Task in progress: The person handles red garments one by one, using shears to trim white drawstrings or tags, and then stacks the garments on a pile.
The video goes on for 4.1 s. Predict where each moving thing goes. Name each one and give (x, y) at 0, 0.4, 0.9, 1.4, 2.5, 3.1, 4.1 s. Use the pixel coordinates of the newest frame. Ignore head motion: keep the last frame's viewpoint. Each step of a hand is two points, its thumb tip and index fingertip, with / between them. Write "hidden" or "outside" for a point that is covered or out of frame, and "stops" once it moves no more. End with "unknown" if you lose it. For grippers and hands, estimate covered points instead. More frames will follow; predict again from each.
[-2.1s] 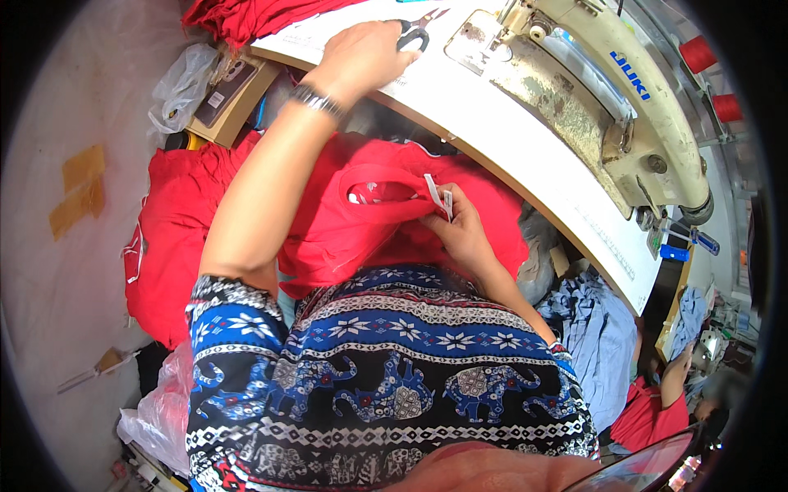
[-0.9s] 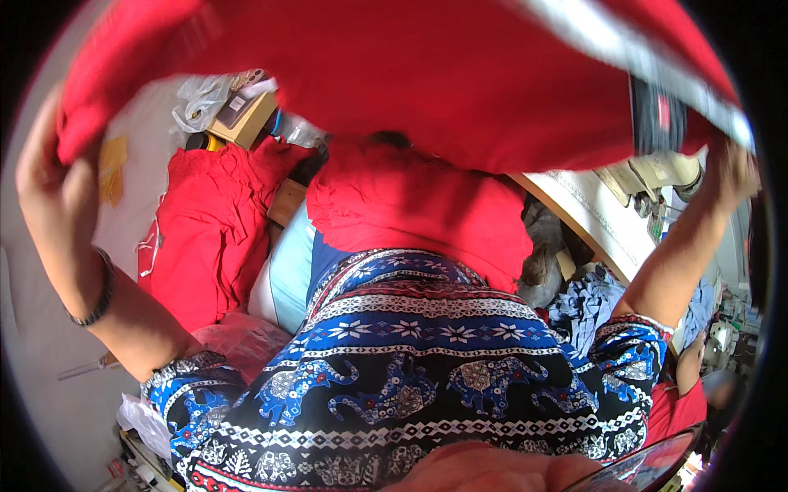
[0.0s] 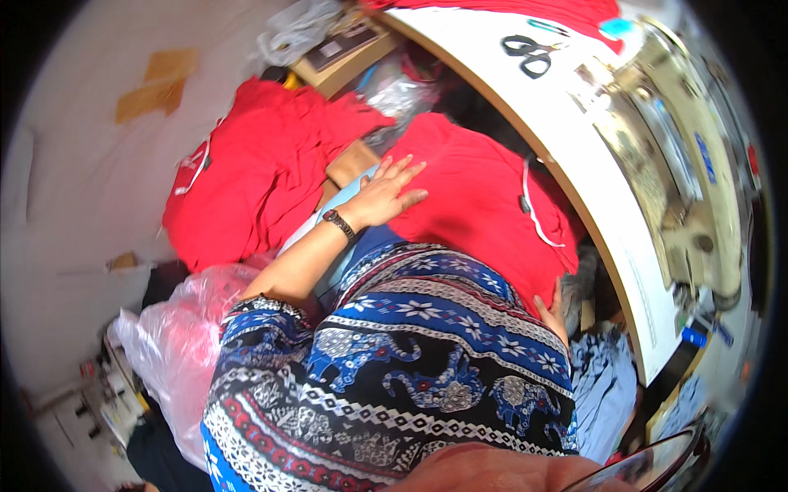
red shirt with white neck tape: (474, 203) (574, 227) stops
red shirt with white neck tape: (259, 166) (259, 166) (260, 153) (417, 185) (458, 125) (489, 166) (485, 166)
left hand: (420, 199)/(419, 167) (280, 181)/(266, 159) (211, 138)/(224, 142) (485, 277)/(496, 265) (380, 128)/(374, 92) (443, 217)/(450, 206) (466, 218)/(471, 213)
right hand: (535, 295)/(557, 276) (581, 267)/(583, 265) (555, 231)/(552, 225) (506, 179)/(495, 159) (508, 103)/(505, 90) (490, 211)/(489, 199) (475, 225)/(478, 217)

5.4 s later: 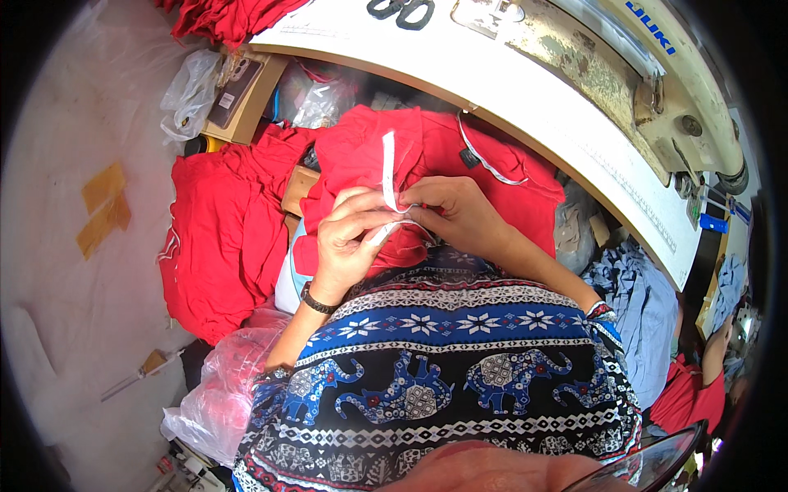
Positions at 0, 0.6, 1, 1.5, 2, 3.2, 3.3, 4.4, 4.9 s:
black-handled shears: (404, 7) (404, 7) (404, 7) (404, 7) (404, 7) (404, 7) (404, 7) (411, 9) (351, 212)
red shirt with white neck tape: (363, 166) (374, 168) (374, 168) (377, 159) (360, 156) (396, 173) (396, 172) (384, 189) (380, 171)
left hand: (396, 227)/(396, 215) (384, 216)/(373, 215) (364, 202)/(342, 206) (391, 195)/(369, 193) (406, 200)/(377, 183) (405, 172)/(401, 168) (405, 169)/(397, 166) (395, 26)/(385, 16) (324, 254)/(327, 228)
right hand: (407, 216)/(401, 201) (409, 214)/(397, 201) (411, 224)/(411, 199) (475, 210)/(468, 167) (389, 215)/(376, 175) (427, 182)/(426, 183) (426, 178)/(422, 181) (442, 175)/(430, 172) (437, 172)/(424, 173)

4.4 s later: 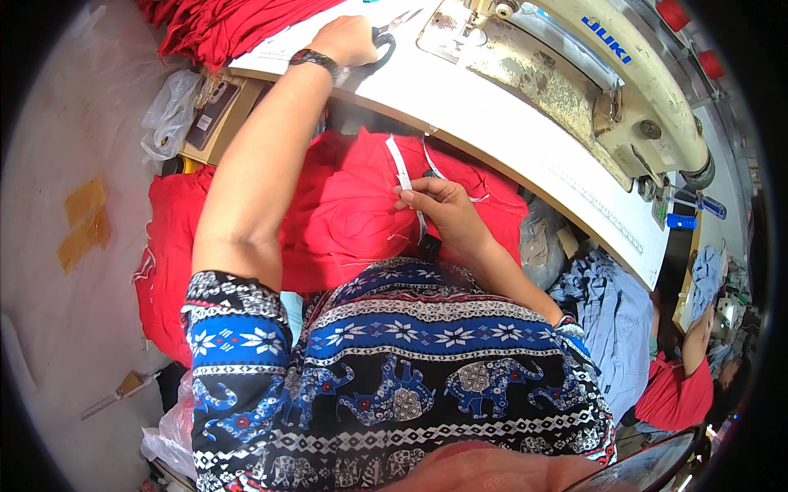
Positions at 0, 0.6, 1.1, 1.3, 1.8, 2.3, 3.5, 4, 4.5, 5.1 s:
black-handled shears: (383, 37) (320, 230) (342, 234) (340, 240) (348, 238) (315, 186) (369, 39) stops
red shirt with white neck tape: (351, 209) (347, 192) (347, 190) (345, 193) (347, 191) (361, 211) (251, 161) (456, 123) (423, 224) (396, 202)
left hand: (367, 54)/(359, 43) (294, 272)/(297, 246) (318, 268)/(321, 244) (331, 275)/(333, 258) (337, 269)/(336, 246) (332, 217)/(329, 204) (68, 231)/(60, 185) (114, 159)/(124, 129) (348, 206)/(351, 163) (329, 214)/(320, 207)
right hand: (406, 195)/(395, 193) (401, 192)/(389, 193) (392, 205)/(381, 207) (392, 199)/(382, 203) (398, 203)/(386, 206) (400, 200)/(385, 200) (455, 118)/(439, 89) (680, 170)/(681, 143) (524, 235)/(525, 222) (488, 247)/(473, 252)

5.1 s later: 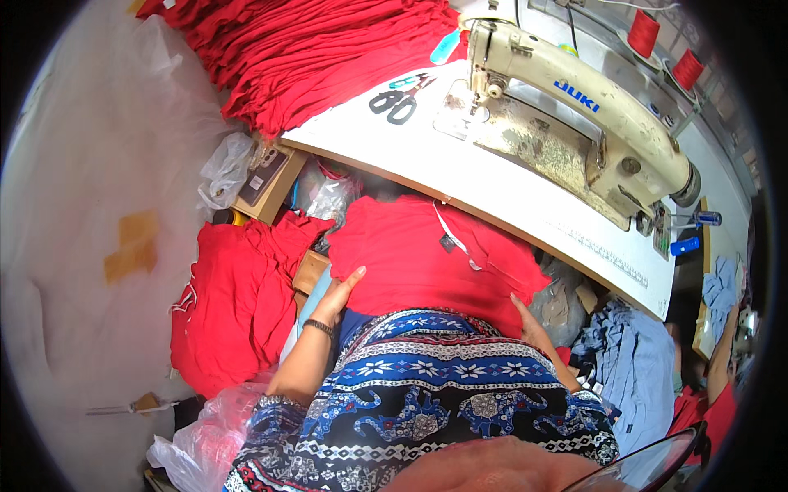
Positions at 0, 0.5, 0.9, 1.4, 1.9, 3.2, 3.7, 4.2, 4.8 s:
red shirt with white neck tape: (425, 258) (431, 262) (317, 84) hidden outside outside (267, 26) hidden hidden
stack of red shirts: (431, 273) (437, 279) (323, 113) hidden outside (303, 1) (276, 48) hidden hidden
left hand: (363, 269)/(354, 262) (357, 274)/(349, 252) (145, 210)/(166, 161) unknown
right hand: (511, 297)/(499, 303) (518, 299)/(514, 285) (506, 84)/(472, 64) unknown

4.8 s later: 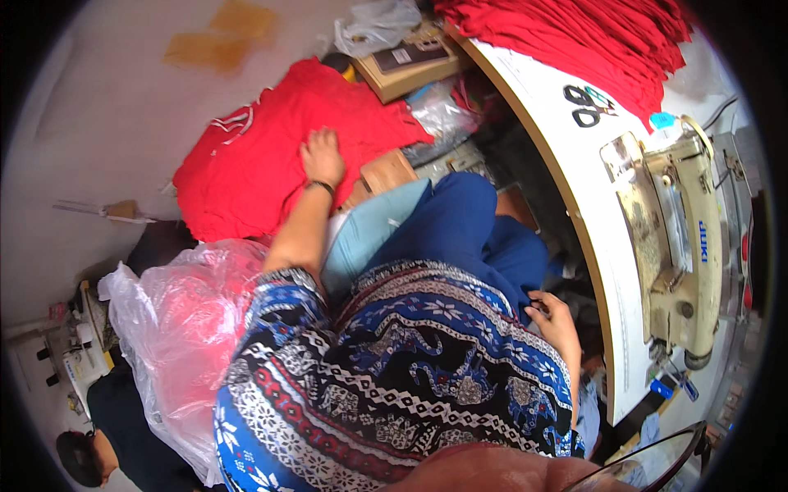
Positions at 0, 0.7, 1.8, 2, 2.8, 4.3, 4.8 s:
red shirt with white neck tape: (277, 154) (311, 150) (328, 148) (429, 163) (449, 230) (606, 250) (542, 261)
left hand: (335, 151)/(331, 132) (297, 124)/(293, 126) (289, 101)/(289, 97) (409, 150)/(419, 150) (420, 190)/(424, 181) (464, 217)/(450, 193) (460, 233)/(462, 218)
right hand: (530, 312)/(534, 295) (514, 289)/(517, 275) (507, 281)/(506, 272) (523, 251)/(497, 244) (523, 269)/(525, 261) (535, 227)/(533, 214) (510, 248)/(511, 235)

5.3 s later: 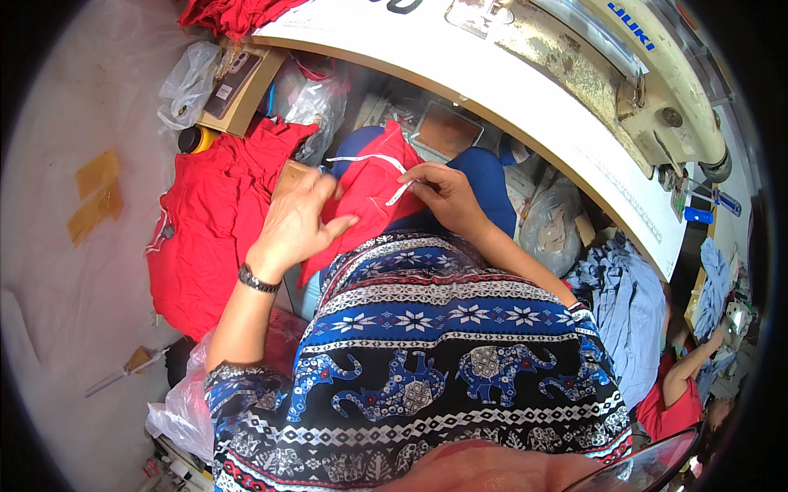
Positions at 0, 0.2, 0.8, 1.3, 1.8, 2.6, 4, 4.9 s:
red shirt with white neck tape: (369, 197) (382, 183) (380, 171) (375, 180) (382, 190) (383, 180) (387, 175) (380, 170)
left hand: (353, 223)/(339, 209) (377, 202)/(362, 192) (389, 207)/(391, 191) (382, 211)/(390, 210) (375, 198)/(380, 189) (387, 205)/(390, 194) (359, 177)/(347, 178) (401, 193)/(398, 193)
right hand: (410, 187)/(405, 181) (410, 186)/(405, 181) (401, 198)/(394, 195) (417, 184)/(414, 185) (398, 177)/(396, 176) (400, 197)/(394, 192) (394, 216)/(400, 201) (390, 228)/(383, 160)

